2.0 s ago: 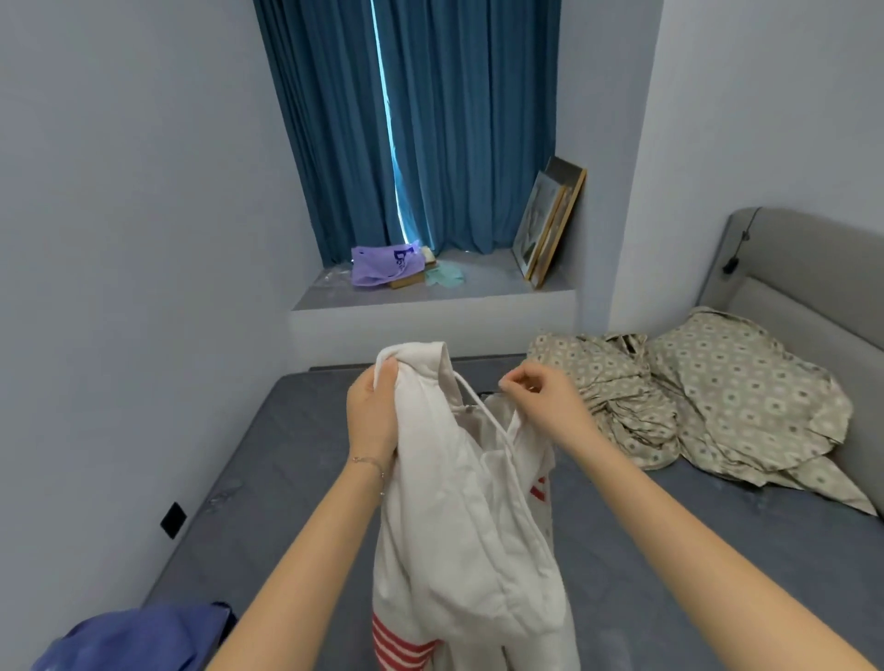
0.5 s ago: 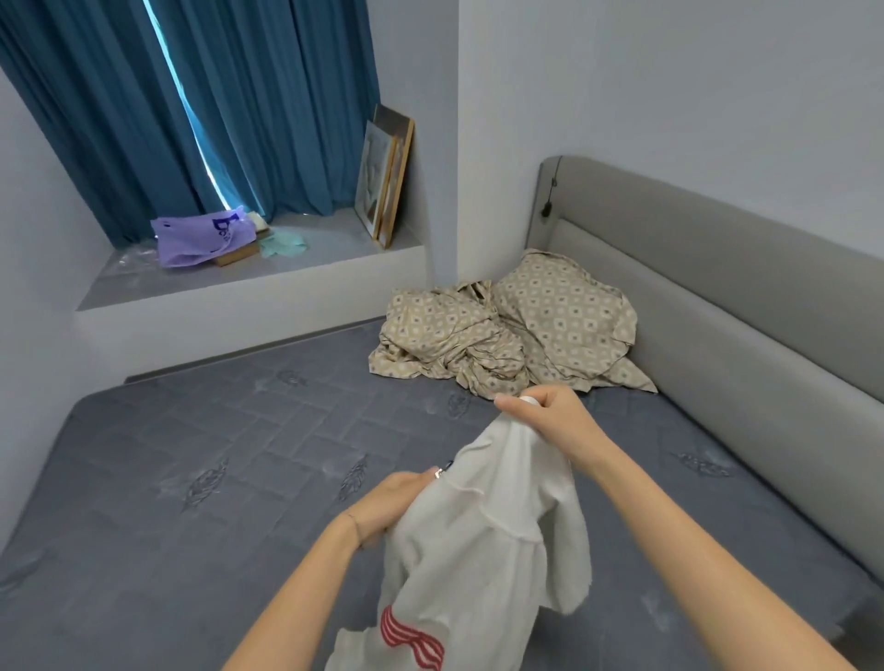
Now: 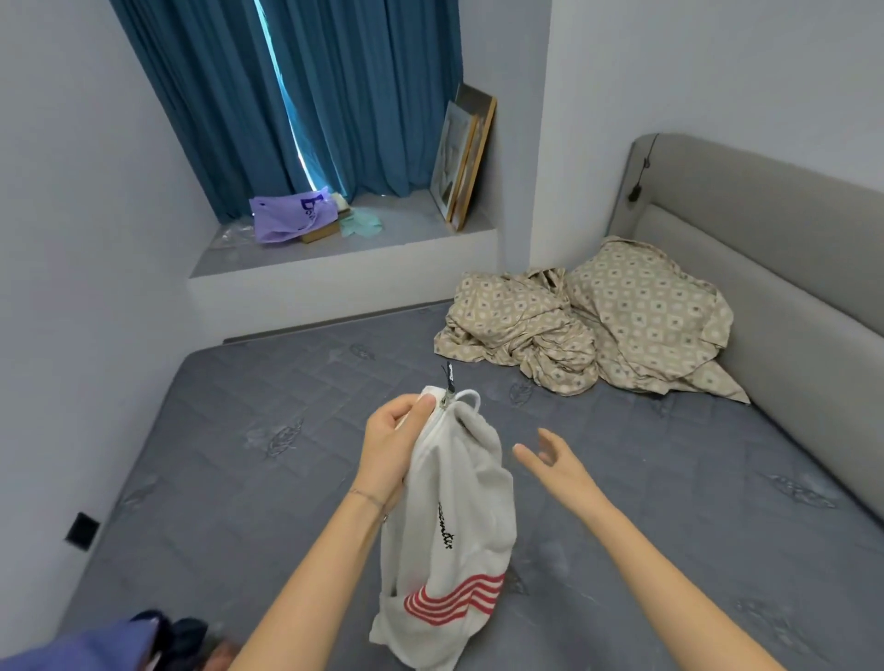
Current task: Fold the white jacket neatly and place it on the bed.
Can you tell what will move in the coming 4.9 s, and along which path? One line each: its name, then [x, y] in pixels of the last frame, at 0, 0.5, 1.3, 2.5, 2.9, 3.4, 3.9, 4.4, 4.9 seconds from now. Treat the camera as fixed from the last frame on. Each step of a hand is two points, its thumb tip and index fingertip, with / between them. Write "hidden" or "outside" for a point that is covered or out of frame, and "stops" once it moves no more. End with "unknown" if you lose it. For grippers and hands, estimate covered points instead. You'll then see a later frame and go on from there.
white zip jacket with red stripes: [445, 528] [397, 517] [397, 541] [454, 524] [444, 513] [486, 627] outside [443, 614] [447, 574]
left hand: [436, 396]/[439, 425] [333, 356]/[345, 373] [342, 421]/[353, 423] [383, 432]/[381, 445] [293, 384]/[302, 392] [239, 392]/[262, 430] [215, 360]/[249, 401] [368, 454]/[370, 468] [381, 456]/[384, 459]
right hand: [509, 444]/[534, 429] [413, 445]/[424, 461] [398, 444]/[395, 446] [488, 410]/[485, 430] [503, 388]/[517, 418] [584, 396]/[580, 421] [615, 361]/[607, 396] [475, 466]/[488, 487] [468, 453]/[470, 461]

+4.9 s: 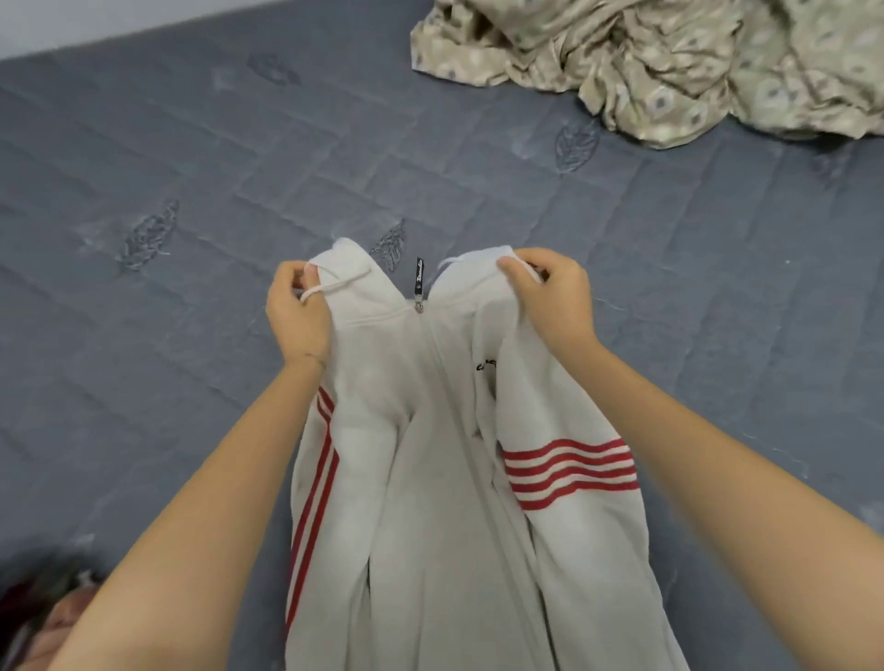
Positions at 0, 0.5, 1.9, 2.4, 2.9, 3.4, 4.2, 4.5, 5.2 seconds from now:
white zip jacket with red stripes: [463, 498] [451, 519] [452, 542] [439, 487] [417, 465] [418, 440] [404, 443] [397, 436] [411, 466]
left hand: [310, 271]/[319, 277] [349, 383]/[326, 351] [163, 622]/[175, 618] [164, 555]/[171, 552] [92, 480]/[98, 486] [138, 440]/[133, 446] [102, 444]/[107, 451] [55, 448]/[27, 463] [257, 413]/[240, 372]
right hand: [506, 262]/[507, 279] [443, 360]/[465, 318] [326, 474]/[326, 472] [319, 429]/[308, 391] [323, 328]/[327, 336] [355, 316]/[353, 319] [317, 345]/[328, 326] [263, 346]/[270, 346] [311, 376]/[338, 323]

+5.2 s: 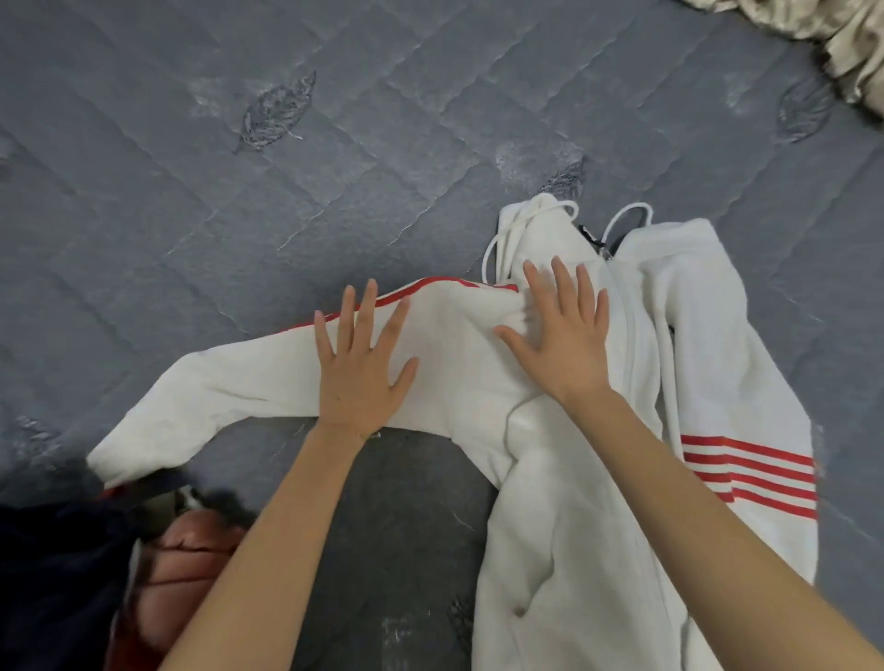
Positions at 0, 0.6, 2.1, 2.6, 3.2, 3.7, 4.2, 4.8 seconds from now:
white zip jacket with red stripes: [615, 457] [664, 493] [778, 509] [783, 474] [779, 471] outside [856, 421] outside
left hand: [413, 353]/[398, 300] [716, 457]/[681, 402] outside [808, 304]/[788, 303] [769, 364]/[749, 355] outside/[878, 274] [870, 303]/[861, 281] outside/[883, 300]
right hand: [499, 324]/[531, 267] [779, 439]/[833, 386] outside outside outside outside outside outside

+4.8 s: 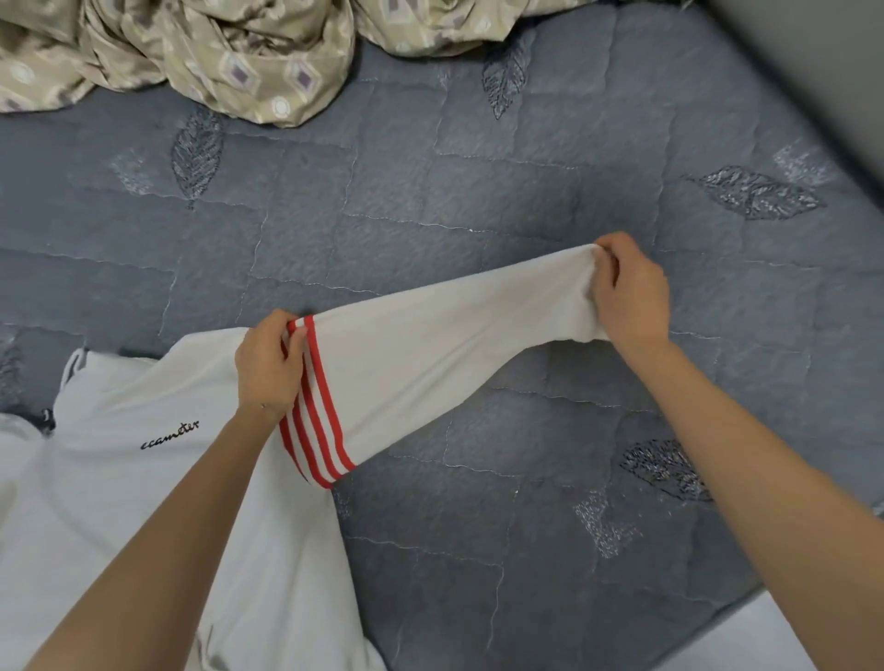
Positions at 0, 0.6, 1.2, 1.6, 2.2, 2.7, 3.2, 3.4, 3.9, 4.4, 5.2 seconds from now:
white zip jacket with red stripes: [173, 533] [192, 522] [121, 643] outside [165, 664] outside [182, 670] [183, 657] [181, 652] [193, 646] [168, 670]
left hand: [297, 322]/[297, 329] [457, 366]/[444, 327] [230, 533]/[189, 489] outside outside outside outside outside outside outside outside
right hand: [604, 249]/[596, 255] [586, 268]/[600, 263] [297, 471]/[320, 397] outside/[210, 619] outside outside outside outside outside outside outside

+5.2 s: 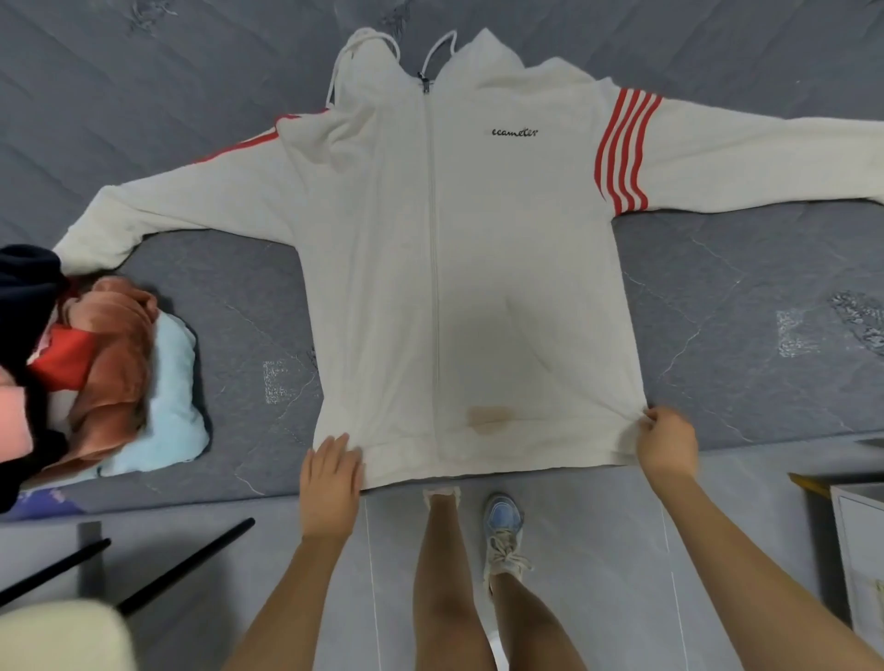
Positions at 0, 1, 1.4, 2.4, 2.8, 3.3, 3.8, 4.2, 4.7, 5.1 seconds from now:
white zip jacket with red stripes: [459, 263] [477, 232] [519, 194] [525, 195] [467, 235] [453, 245] [439, 225] [406, 216] [351, 191] [295, 170]
left hand: [358, 459]/[353, 459] [554, 210]/[545, 159] [692, 164]/[680, 125] [634, 67]/[632, 90] [378, 123]/[385, 117] [320, 181]/[306, 167] [174, 220]/[151, 225] [117, 217]/[116, 248] [66, 212]/[82, 222] [123, 165]/[109, 143]
right hand: [652, 429]/[651, 418] [656, 206]/[712, 163] [812, 168]/[876, 138] [631, 92]/[641, 89] [477, 151]/[488, 118] [496, 176]/[528, 146] [309, 190]/[314, 153] [267, 223]/[265, 184] [208, 204]/[219, 164] [109, 127]/[125, 125]

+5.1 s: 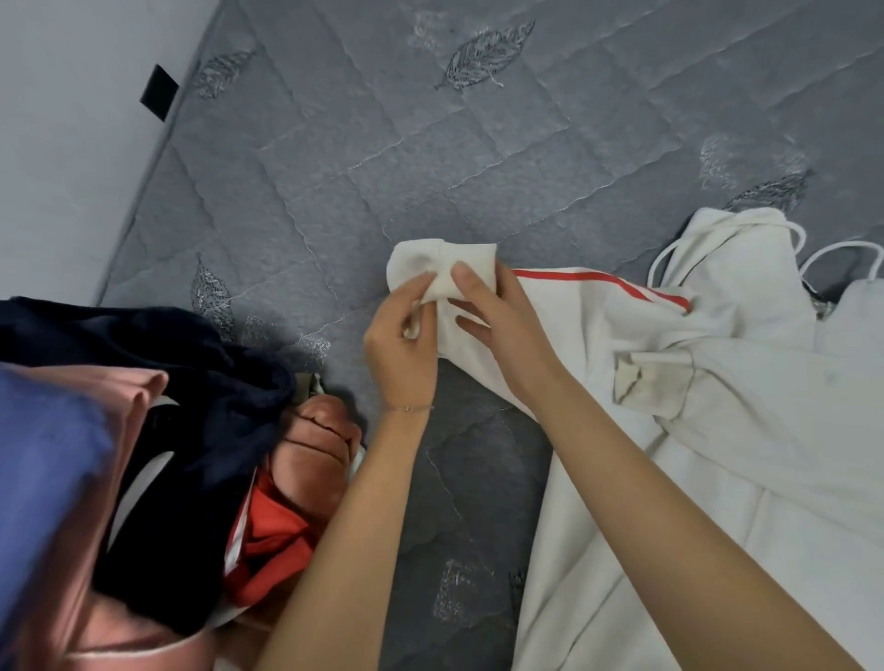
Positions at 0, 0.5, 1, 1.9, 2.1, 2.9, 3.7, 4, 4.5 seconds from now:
white zip jacket with red stripes: [725, 470] [804, 513] outside [850, 622] [838, 639] [819, 630] outside outside [818, 433]
left hand: [427, 300]/[428, 273] [492, 359]/[482, 311] [756, 423]/[759, 385] outside/[715, 577] outside/[670, 666] outside [663, 415]/[680, 443] [695, 255]/[683, 264] [781, 393]/[773, 336]
right hand: [452, 271]/[456, 255] [648, 296]/[651, 289] outside outside outside outside outside outside outside

